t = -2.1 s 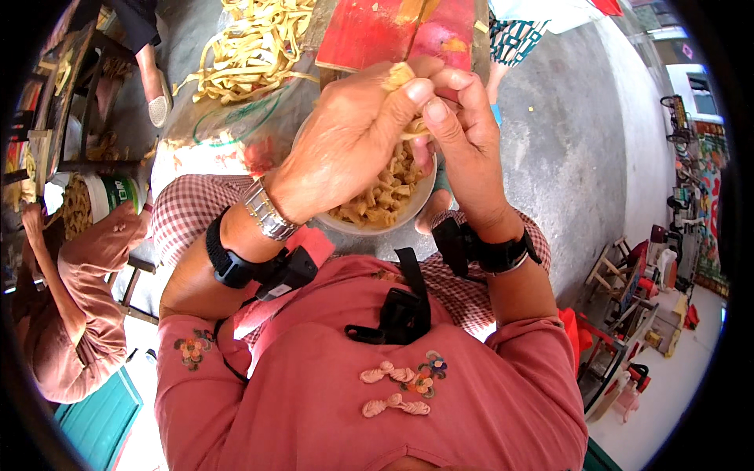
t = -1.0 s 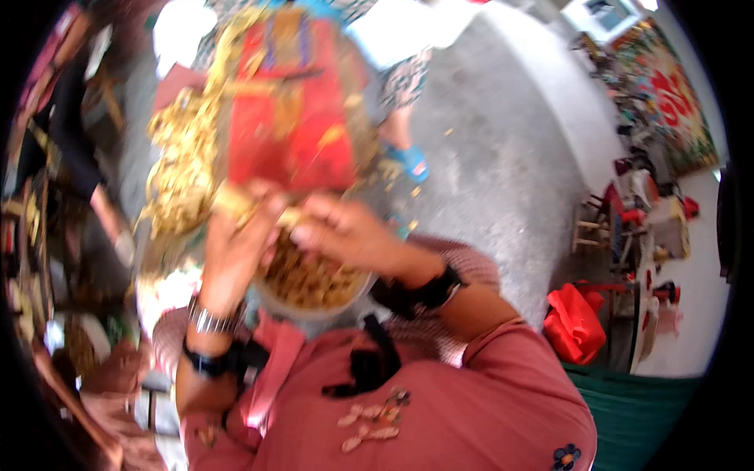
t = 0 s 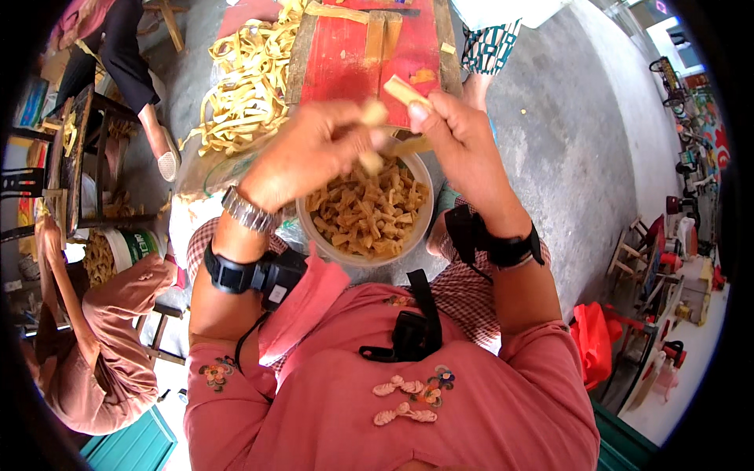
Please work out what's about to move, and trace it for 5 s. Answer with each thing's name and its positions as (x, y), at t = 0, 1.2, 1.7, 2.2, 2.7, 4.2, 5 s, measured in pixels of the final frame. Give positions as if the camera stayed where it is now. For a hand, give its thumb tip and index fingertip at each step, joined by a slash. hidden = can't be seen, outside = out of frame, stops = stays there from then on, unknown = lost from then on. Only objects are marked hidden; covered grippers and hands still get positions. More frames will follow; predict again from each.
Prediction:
long yellow tofu skin strip: (406, 94) (409, 204) (400, 157) (381, 184) (368, 147) (318, 250) (398, 185)
left hand: (377, 128)/(369, 137) (379, 192)/(383, 172) (391, 172)/(413, 131) (334, 117)/(409, 139) (337, 112)/(361, 126) (353, 147)/(375, 163) (385, 177)/(375, 159)
right hand: (411, 114)/(414, 121) (395, 155)/(386, 187) (429, 157)/(405, 146) (420, 159)/(418, 152) (409, 158)/(413, 156) (327, 256)/(339, 245) (388, 128)/(371, 150)

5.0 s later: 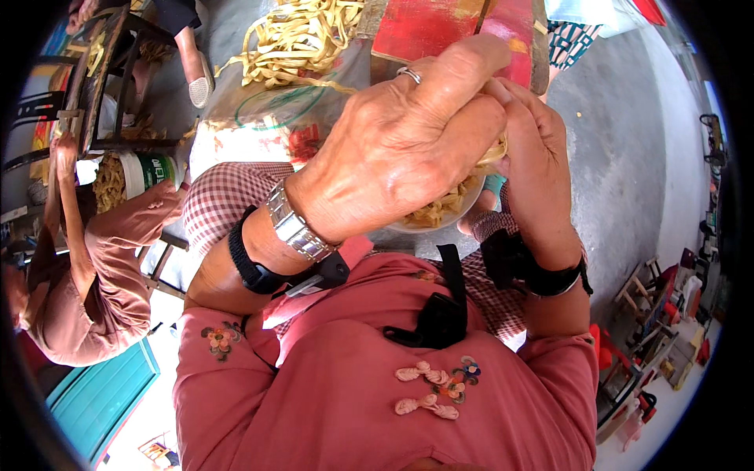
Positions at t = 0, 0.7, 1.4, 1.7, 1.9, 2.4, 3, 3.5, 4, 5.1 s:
long yellow tofu skin strip: (495, 151) (492, 111) (473, 120) (459, 78) (466, 90) (450, 85) (494, 35) (373, 169) (480, 147) (452, 121)
left hand: (479, 137)/(480, 112) (501, 138)/(520, 85) (454, 34)/(516, 90) (419, 13)/(465, 45) (447, 57)/(445, 68) (423, 40)/(425, 37) outside (438, 100)/(448, 133) (463, 155)/(433, 178) (475, 101)/(494, 77)
right hand: (498, 83)/(469, 102) (516, 108)/(486, 83) (545, 106)/(518, 97) (507, 116)/(505, 117) (494, 116)/(491, 113) (489, 121)/(488, 144) (509, 39)/(515, 53) (391, 179)/(407, 172) (491, 94)/(464, 103) (487, 88)/(469, 75)

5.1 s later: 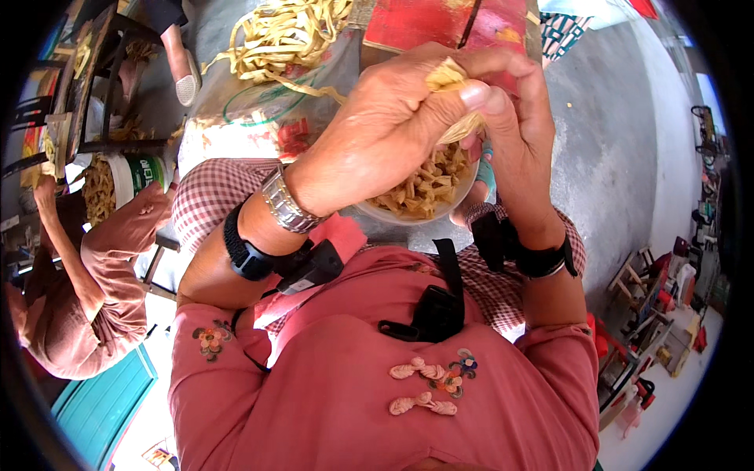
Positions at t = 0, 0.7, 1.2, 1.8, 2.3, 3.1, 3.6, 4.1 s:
long yellow tofu skin strip: (457, 118) (446, 81) (447, 97) (471, 48) (491, 31) (424, 134) (477, 155) (506, 162)
left hand: (483, 99)/(500, 73) (416, 31)/(428, 58) (459, 71)/(468, 80) (430, 11)/(444, 8) outside (420, 93)/(432, 116) (480, 149)/(469, 136) (497, 170)/(524, 141)
right hand: (494, 85)/(472, 70) (498, 101)/(504, 108) (449, 125)/(432, 122) (505, 78)/(509, 106) (505, 38)/(514, 56) (445, 157)/(436, 170) (484, 95)/(459, 122) (525, 125)/(484, 115)

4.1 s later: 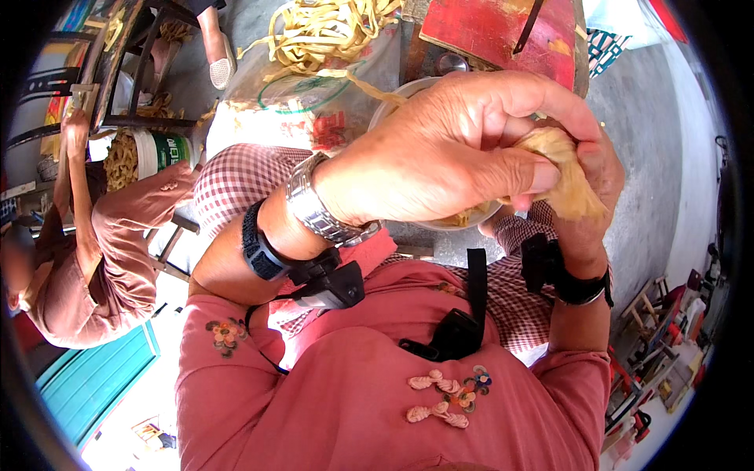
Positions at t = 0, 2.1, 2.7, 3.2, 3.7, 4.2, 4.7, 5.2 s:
long yellow tofu skin strip: (561, 165) (512, 93) (523, 89) outside (433, 117) (509, 141) (513, 128) (560, 128)
left hand: (556, 171)/(582, 144) outside/(511, 37) (506, 38)/(511, 44) outside (475, 150)/(480, 129) (497, 120)/(505, 129) (501, 96)/(507, 75) (563, 132)/(588, 84)
right hand: (581, 129)/(537, 117) (534, 134)/(531, 157) (548, 124)/(544, 142) (583, 26)/(588, 52) (471, 131)/(481, 131) (555, 106)/(536, 115) (516, 94)/(501, 109) (584, 105)/(551, 100)

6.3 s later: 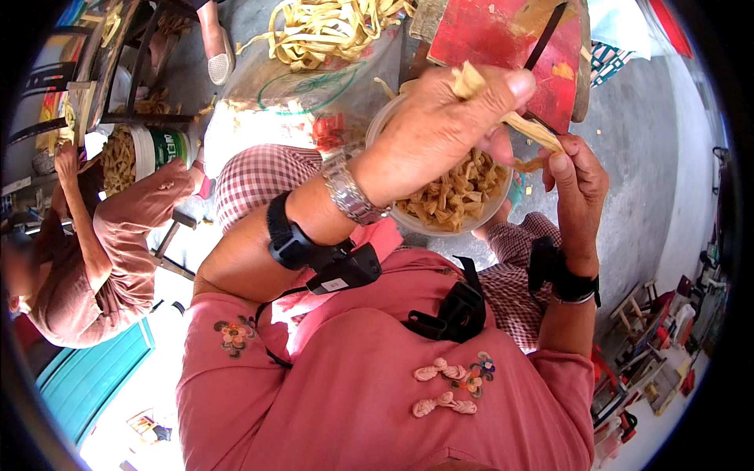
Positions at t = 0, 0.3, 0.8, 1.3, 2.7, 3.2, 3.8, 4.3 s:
long yellow tofu skin strip: (525, 126) (510, 141) (530, 98) (558, 73) (510, 176) (538, 165) (509, 160) (503, 125)
left hand: (516, 79)/(524, 99) (516, 106)/(510, 119) (501, 54)/(507, 53) (491, 13)/(487, 24) (505, 148)/(521, 129) (548, 178)/(574, 148) (522, 75)/(562, 148) (491, 75)/(491, 109)
right hand: (559, 148)/(546, 146) (515, 166)/(505, 163) (565, 136)/(558, 158) (576, 83)/(572, 100) (520, 126)/(490, 141) (575, 160)/(533, 134) (581, 149)/(556, 163) (538, 160)/(543, 161)

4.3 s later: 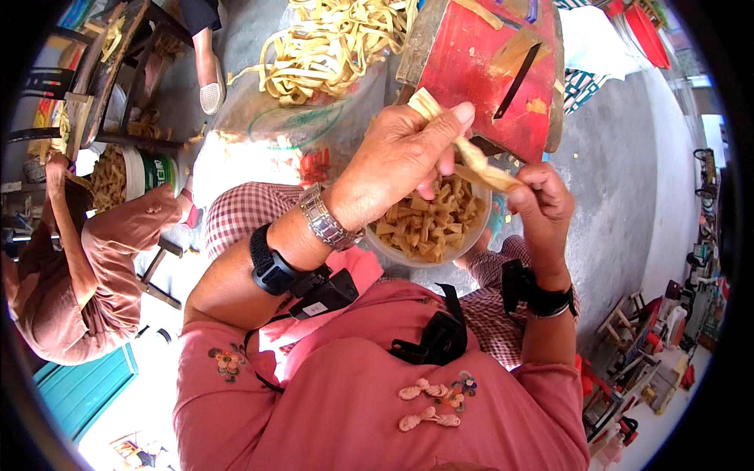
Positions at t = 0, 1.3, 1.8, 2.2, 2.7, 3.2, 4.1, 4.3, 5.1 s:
long yellow tofu skin strip: (477, 160) (520, 107) (398, 246) (478, 198) (467, 185) (492, 163) (477, 148) (464, 166) (505, 134)
left hand: (466, 116)/(466, 146) (482, 60)/(468, 64) (467, 176)/(465, 180) (462, 185)/(474, 181) (472, 166)/(478, 157) (484, 183)/(517, 152) (436, 67)/(480, 101) (465, 100)/(466, 112) (483, 95)/(485, 95)
right hand: (510, 189)/(515, 190) (535, 120)/(539, 139) (417, 267)/(424, 253) (515, 156)/(495, 163) (490, 165)/(476, 170) (508, 164)/(486, 162) (517, 177)/(509, 190) (508, 178)/(497, 181) (534, 164)/(527, 188)

